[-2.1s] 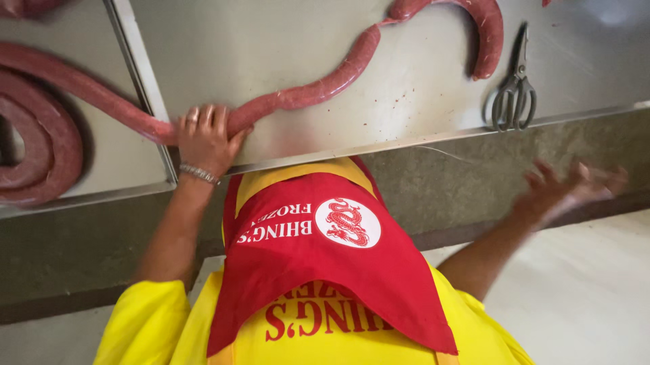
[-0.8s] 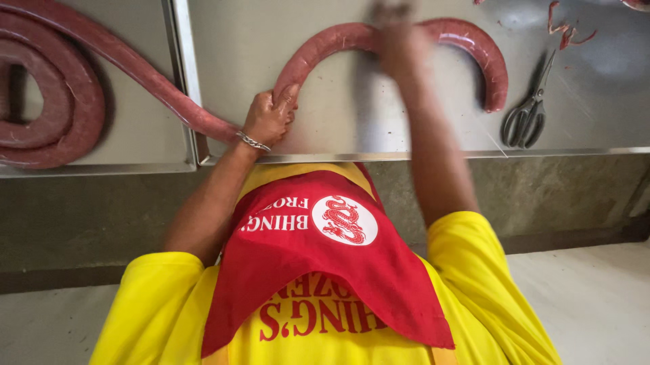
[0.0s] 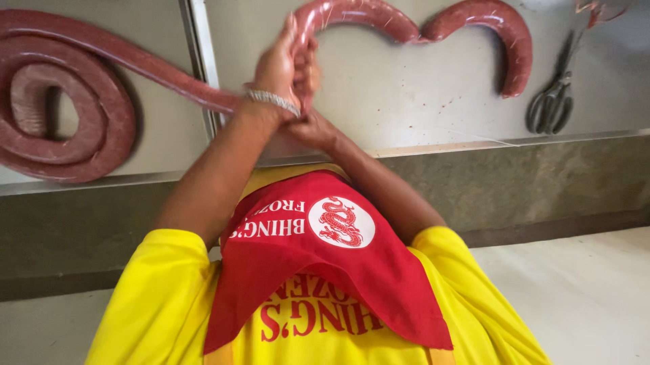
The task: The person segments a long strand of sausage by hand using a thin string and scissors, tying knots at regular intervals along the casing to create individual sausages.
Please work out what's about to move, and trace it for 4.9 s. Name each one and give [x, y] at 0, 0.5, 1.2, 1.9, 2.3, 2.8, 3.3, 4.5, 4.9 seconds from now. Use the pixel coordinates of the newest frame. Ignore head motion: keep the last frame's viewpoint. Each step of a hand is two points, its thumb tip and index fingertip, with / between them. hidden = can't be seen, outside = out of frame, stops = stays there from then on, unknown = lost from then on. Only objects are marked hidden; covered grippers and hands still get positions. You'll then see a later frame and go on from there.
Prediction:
long coiled sausage strand: [112, 91] [115, 101] [106, 99] [96, 101] [94, 102] [101, 101] [96, 85] [92, 85] [104, 83]
pair of tied sausage links: [421, 38] [399, 34] [391, 36] [389, 40] [385, 36] [386, 29] [392, 34] [386, 46] [396, 36]
thin white string: [487, 140] [442, 121] [440, 125] [317, 111] [305, 100] hidden hidden [405, 185] [422, 165]
left hand: [286, 18]/[307, 47] [249, 31]/[269, 52] [246, 57]/[270, 82] [265, 72]/[272, 100] [252, 68]/[257, 97] [251, 85]/[249, 93] [277, 102]/[282, 112] [262, 94]/[256, 103] [288, 104]/[291, 121]
right hand: [278, 128]/[269, 102] [264, 96]/[266, 98] [298, 108]/[297, 99] [376, 141]/[375, 140] [510, 155]/[499, 160] [461, 202]/[458, 203] [475, 96]/[495, 72] [456, 211]/[455, 210] [489, 96]/[503, 72]

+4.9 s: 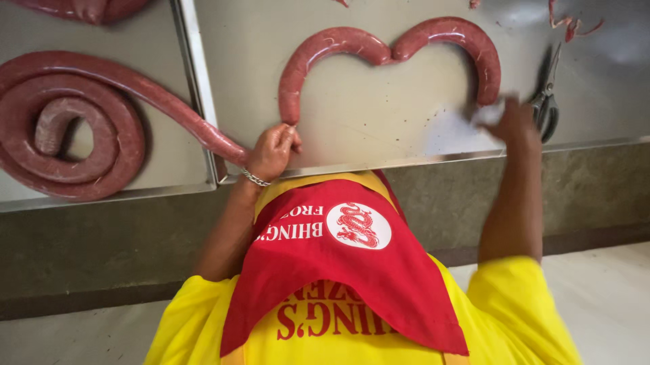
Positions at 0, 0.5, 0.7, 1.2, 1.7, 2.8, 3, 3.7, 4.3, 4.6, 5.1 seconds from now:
long coiled sausage strand: [122, 117] [123, 115] [120, 129] [112, 118] [113, 124] [126, 122] [114, 125] [115, 123] [122, 119] [117, 111] [137, 124]
pair of tied sausage links: [392, 57] [388, 59] [384, 58] [380, 49] [379, 55] [368, 50] [371, 52] [375, 55] [383, 55] stops
black-handled scissors: [546, 96] [546, 96] [546, 96] [546, 96] [546, 96] [519, 99] [519, 101] [336, 144] [333, 129] [520, 103] [527, 116]
thin white string: [425, 179] [451, 141] [310, 147] [465, 175] hidden hidden hidden [289, 128] [337, 134] [363, 137] hidden
left hand: [291, 126]/[295, 142] [274, 113]/[294, 131] [293, 104]/[304, 116] [283, 115]/[280, 109] [279, 116]/[276, 111] [268, 113]/[272, 110] [271, 114]/[275, 111] [271, 120]/[277, 130] [267, 122]/[274, 125] [290, 128]/[290, 132] [303, 128]/[305, 130]
right hand: [492, 107]/[505, 83] [326, 124]/[309, 87] [340, 197]/[316, 192] [498, 152]/[502, 146] [497, 161]/[495, 153] [507, 126]/[533, 115] [503, 125]/[528, 115] [354, 167]/[346, 160] [339, 145]/[352, 139] [504, 119]/[511, 129] [402, 79]/[414, 56]

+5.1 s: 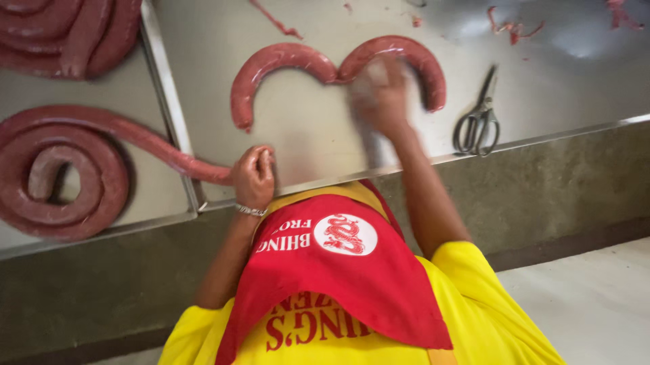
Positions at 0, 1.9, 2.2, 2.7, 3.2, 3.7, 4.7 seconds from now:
long coiled sausage strand: [107, 162] [169, 178] [114, 132] [67, 124] [94, 139] [109, 142] [102, 147]
pair of tied sausage links: [338, 77] outside hidden hidden hidden hidden hidden
thin white string: hidden hidden hidden [296, 139] [312, 133] [285, 152] [280, 143]
left hand: [265, 151]/[269, 153] [253, 159]/[256, 162] [276, 133]/[276, 126] [243, 128]/[252, 129] [255, 128]/[261, 136] [288, 136]/[291, 120] [291, 150]/[290, 130]
right hand: [360, 98]/[367, 76] outside [325, 150]/[317, 96] [423, 150]/[423, 142] [367, 143]/[360, 144] [290, 164]/[280, 153] [289, 146]/[286, 137]

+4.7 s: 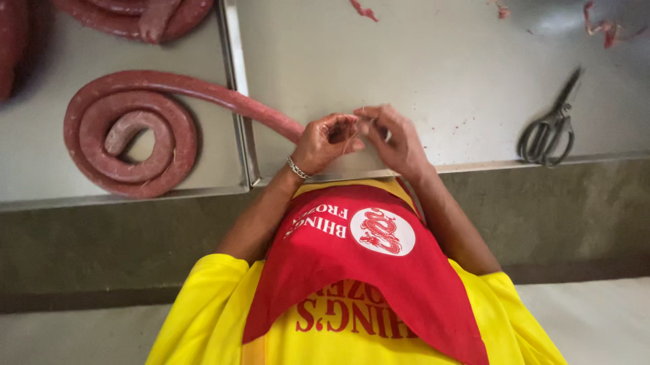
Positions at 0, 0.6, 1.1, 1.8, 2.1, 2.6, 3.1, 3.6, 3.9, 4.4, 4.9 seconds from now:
long coiled sausage strand: [178, 122] [189, 120] [195, 133] [185, 133] [185, 133] [185, 133] [185, 133] [193, 128] [198, 131] [202, 124] [209, 120]
black-handled scissors: [556, 119] [556, 119] [556, 119] [410, 165] [391, 146] [514, 121] [488, 136] stops
thin white string: [348, 137] [374, 150] [369, 128] [362, 97] [358, 98] [386, 149] [399, 144] [386, 121] [380, 125] [392, 146] [388, 139]
left hand: [357, 145]/[357, 124] [350, 139]/[355, 140] [361, 125]/[366, 124] [382, 70]/[386, 69] [382, 72]/[386, 71] [392, 104]/[398, 102] [390, 138]/[395, 132] [375, 129]/[381, 130] [382, 136]/[385, 136] [388, 143]/[389, 149] [377, 132]/[379, 136]
right hand: [358, 142]/[358, 133] [392, 171]/[395, 162] [537, 152]/[530, 166] [401, 198]/[411, 166] [379, 168]/[395, 148] [512, 142]/[529, 143] [410, 143]/[404, 145] [394, 120]/[373, 105] [387, 155]/[375, 126] [390, 147]/[411, 147] [426, 145]/[424, 141]

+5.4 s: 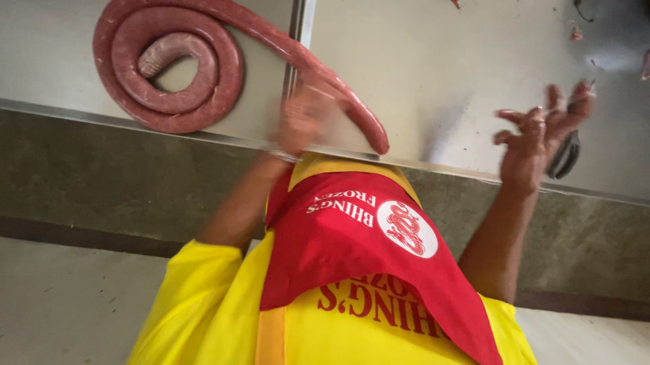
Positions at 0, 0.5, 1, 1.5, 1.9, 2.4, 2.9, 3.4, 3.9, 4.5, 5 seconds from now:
long coiled sausage strand: [225, 56] [242, 52] [225, 66] [220, 24] [219, 17] [213, 28] [221, 33] [220, 44] [223, 41] [235, 55] [208, 45]
thin white string: hidden hidden hidden [487, 150] [533, 154] [610, 162] [602, 134] [603, 123] [495, 115] hidden hidden
left hand: [340, 115]/[331, 94] [239, 120]/[206, 82] [154, 110]/[154, 84] [345, 128]/[359, 90] [365, 144]/[347, 127] [389, 112]/[379, 105] [339, 120]/[323, 101] [344, 123]/[341, 91] [327, 73]/[338, 97] [327, 76]/[335, 94] [372, 73]/[376, 97]
right hand: [531, 111]/[586, 93] [378, 127]/[403, 75] [441, 163]/[464, 96] [504, 143]/[498, 106] [598, 174]/[632, 144] [609, 165]/outside [592, 139]/[621, 121] [575, 134]/[633, 95] [482, 124]/[524, 77] [405, 23]/outside [392, 141]/[386, 119]

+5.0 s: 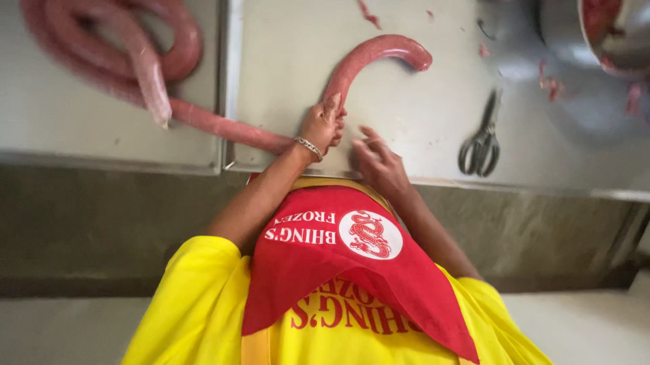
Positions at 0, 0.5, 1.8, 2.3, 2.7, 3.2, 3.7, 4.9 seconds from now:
long coiled sausage strand: [168, 81] [169, 75] [142, 68] [121, 62] [115, 60] [116, 58] [130, 46] [136, 72]
thin white string: hidden [369, 94] [362, 148] [445, 197] [383, 202] [478, 205] [446, 155] [340, 117]
left hand: [335, 95]/[341, 117] [376, 66]/[380, 91] [319, 92]/[321, 108] [302, 83]/[299, 108] [293, 77]/[290, 96] [296, 98]/[297, 109] [311, 109]/[307, 118] [316, 111]/[318, 124]
right hand: [362, 157]/[354, 138] [334, 148]/[327, 138] [370, 133]/[368, 131] [467, 203]/[461, 203] [421, 241]/[413, 240] [446, 236]/[439, 232] [315, 108]/[316, 78] [387, 109]/[410, 73]

